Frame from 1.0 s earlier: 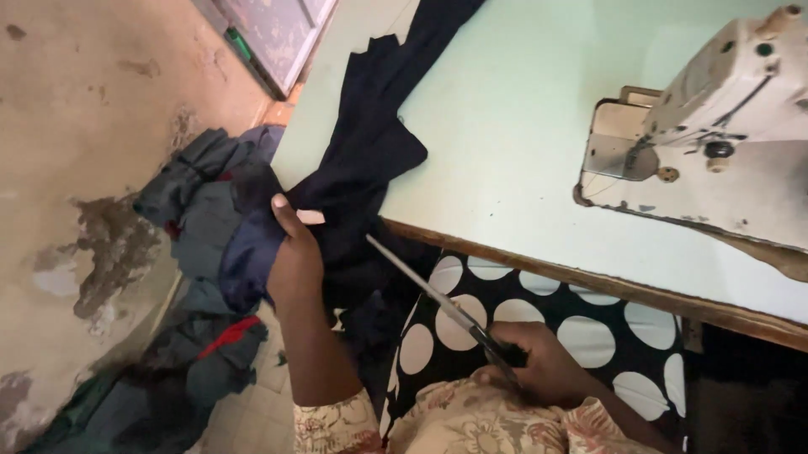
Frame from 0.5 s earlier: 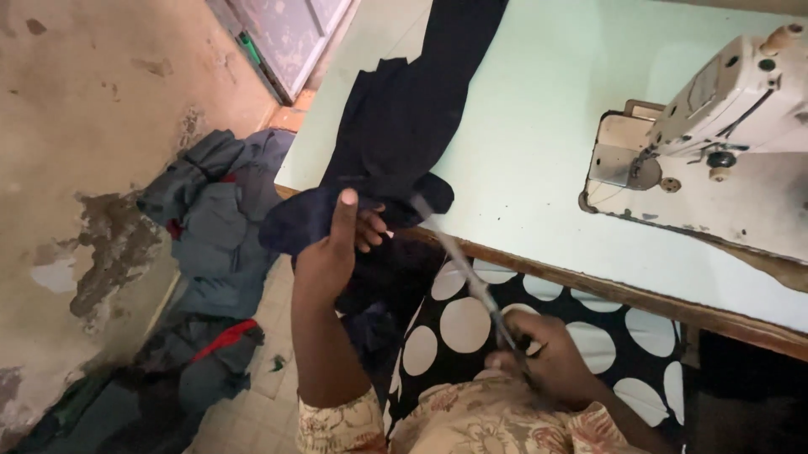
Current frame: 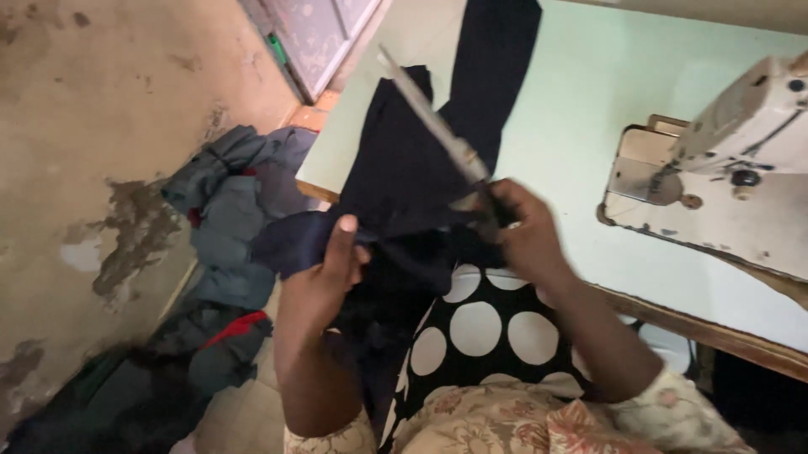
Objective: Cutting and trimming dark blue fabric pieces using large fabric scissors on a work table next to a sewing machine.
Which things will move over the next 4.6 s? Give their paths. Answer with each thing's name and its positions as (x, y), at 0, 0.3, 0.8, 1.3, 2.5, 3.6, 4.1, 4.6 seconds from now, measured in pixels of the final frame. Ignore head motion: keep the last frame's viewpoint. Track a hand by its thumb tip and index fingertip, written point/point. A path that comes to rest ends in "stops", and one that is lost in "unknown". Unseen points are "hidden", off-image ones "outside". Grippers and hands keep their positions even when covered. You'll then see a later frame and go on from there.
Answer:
large fabric scissors: (457, 151) (570, 115) (543, 116) (455, 311) (457, 302) (477, 296) (471, 304) (463, 301)
small dark blue fabric strip: (360, 236) (411, 220) (356, 208) (389, 189) (378, 191) (370, 200) (356, 207) (361, 207)
left hand: (348, 226)/(370, 270) (324, 224)/(373, 256) (323, 219)/(370, 225) (325, 234)/(395, 241) (344, 244)/(424, 212) (388, 222)/(376, 213) (388, 205)/(375, 219) (382, 207)/(380, 227)
right hand: (468, 226)/(482, 207) (514, 200)/(537, 182) (537, 176)/(531, 184) (476, 389)/(493, 376) (463, 373)/(488, 370) (480, 364)/(492, 366) (487, 362)/(494, 371) (465, 371)/(488, 359)

